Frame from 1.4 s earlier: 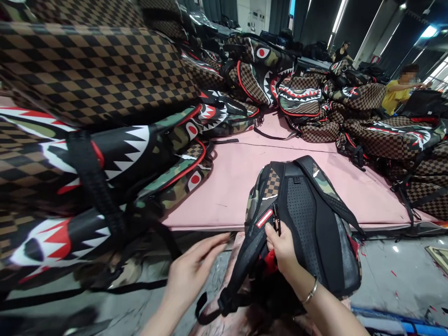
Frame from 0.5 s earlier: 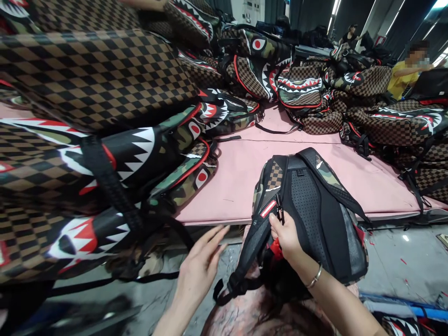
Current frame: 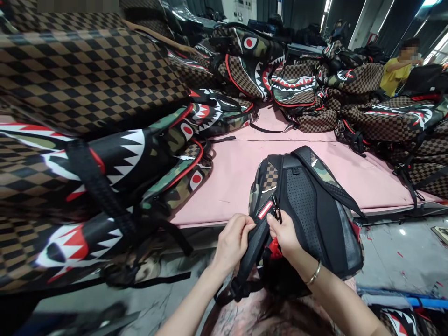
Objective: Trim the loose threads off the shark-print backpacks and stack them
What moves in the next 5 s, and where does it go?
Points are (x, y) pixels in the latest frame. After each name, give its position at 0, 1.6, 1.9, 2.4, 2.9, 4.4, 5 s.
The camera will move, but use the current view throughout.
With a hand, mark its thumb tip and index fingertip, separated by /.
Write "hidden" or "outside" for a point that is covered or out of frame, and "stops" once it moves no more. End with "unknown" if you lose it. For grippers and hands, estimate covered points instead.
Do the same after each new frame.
checkered camo shark-print backpack: (302, 221) (299, 220) (299, 221) (290, 219) (290, 202) (290, 209) (290, 211)
black thread snips with red tie: (277, 212) (277, 216) (278, 215) (375, 209) (342, 223) (328, 226) (329, 227)
left hand: (250, 225)/(252, 232) (264, 208)/(265, 212) (261, 207)/(262, 212) unknown
right hand: (267, 214)/(270, 218) (279, 221)/(282, 220) (280, 219)/(282, 218) (366, 212)/(365, 209) (325, 239)/(327, 225) (330, 229)/(333, 231) (319, 241)/(318, 224)

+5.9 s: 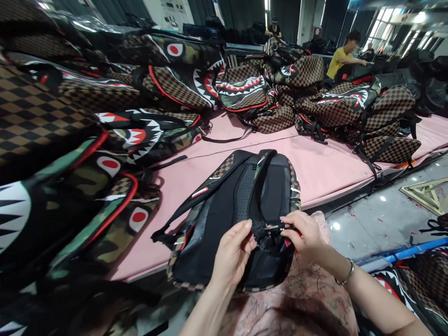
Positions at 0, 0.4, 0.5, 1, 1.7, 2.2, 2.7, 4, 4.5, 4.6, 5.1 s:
black thread snips with red tie: (279, 226) (277, 226) (276, 226) (274, 228) (292, 248) (291, 224) (278, 251) (263, 271) (273, 235) (271, 238) (266, 265)
left hand: (257, 224)/(255, 226) (259, 223)/(258, 228) (260, 223)/(258, 228) (259, 223)/(258, 229) (250, 227)/(250, 229) (293, 254)/(305, 250) unknown
right hand: (286, 228)/(280, 225) (281, 229)/(278, 228) (279, 228)/(276, 228) (278, 231)/(276, 229) (284, 252)/(290, 252) (280, 236)/(288, 237) (273, 257)/(278, 253) (266, 284)/(264, 272) (255, 251)/(267, 258) (256, 250)/(265, 254) (267, 278)/(264, 264)

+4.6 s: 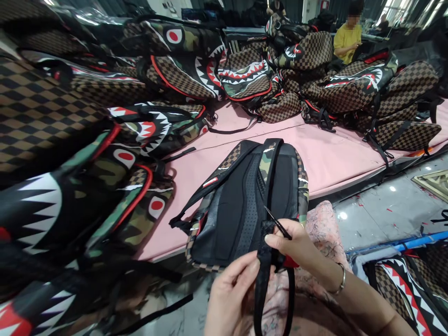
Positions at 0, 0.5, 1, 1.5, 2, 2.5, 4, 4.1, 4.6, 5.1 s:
black thread snips with red tie: (279, 225) (275, 250) (306, 207) (286, 226) (286, 219) (277, 229) (292, 239) stops
left hand: (261, 262)/(260, 253) (258, 259)/(257, 254) (250, 238)/(250, 257) (256, 210)/(256, 217) (265, 213)/(262, 212) (263, 226)/(265, 231) (278, 237)/(277, 231) (277, 239)/(275, 232) (274, 238)/(275, 235) (276, 239)/(277, 237)
right hand: (265, 236)/(273, 240) (276, 263)/(272, 249) (307, 213)/(301, 214) (282, 229)/(277, 227) (275, 229)/(274, 220) (270, 237)/(271, 230) (294, 247)/(290, 239) (295, 246)/(290, 240) (291, 244)/(288, 238) (291, 241)/(288, 243)

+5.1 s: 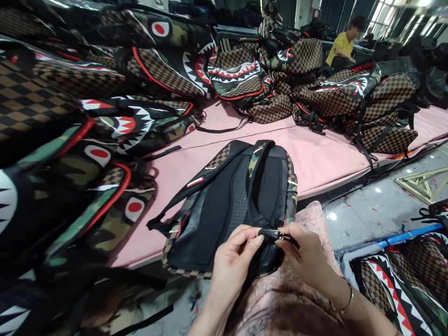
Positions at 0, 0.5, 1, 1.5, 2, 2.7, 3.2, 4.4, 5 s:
checkered camo shark-print backpack: (235, 208) (236, 208) (235, 208) (235, 209) (234, 209) (233, 209) (209, 226) (205, 218) (217, 174)
black thread snips with red tie: (282, 236) (292, 228) (281, 241) (279, 238) (283, 235) (287, 229) (294, 213) (281, 182) (299, 144)
left hand: (264, 238)/(265, 236) (267, 237)/(264, 240) (262, 226)/(253, 239) (268, 227)/(261, 241) (265, 228)/(259, 239) (255, 236)/(247, 241) (178, 245)/(182, 251) unknown
right hand: (279, 240)/(277, 242) (284, 231)/(283, 225) (291, 248)/(285, 240) (287, 244)/(280, 235) (288, 241)/(282, 235) (280, 230)/(280, 224) (287, 211)/(287, 213) (275, 184)/(279, 179) (278, 144)/(279, 124)

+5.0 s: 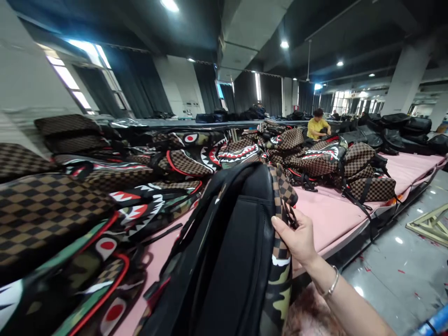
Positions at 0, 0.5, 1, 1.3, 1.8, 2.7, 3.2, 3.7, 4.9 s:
checkered camo shark-print backpack: (227, 257) (231, 254) (231, 262) (233, 263) (228, 265) (237, 257) (236, 256) (224, 250) (200, 263)
black thread snips with red tie: (290, 217) (268, 264) (276, 256) (290, 245) (262, 245) (277, 201) (272, 203) (280, 212) (248, 204)
right hand: (273, 220)/(274, 203) (255, 263)/(260, 236) (271, 261)/(267, 237) (285, 248)/(276, 234) (274, 259)/(263, 245) (272, 206)/(276, 204) (267, 206)/(267, 207) (274, 216)/(281, 211) (248, 209)/(233, 199)

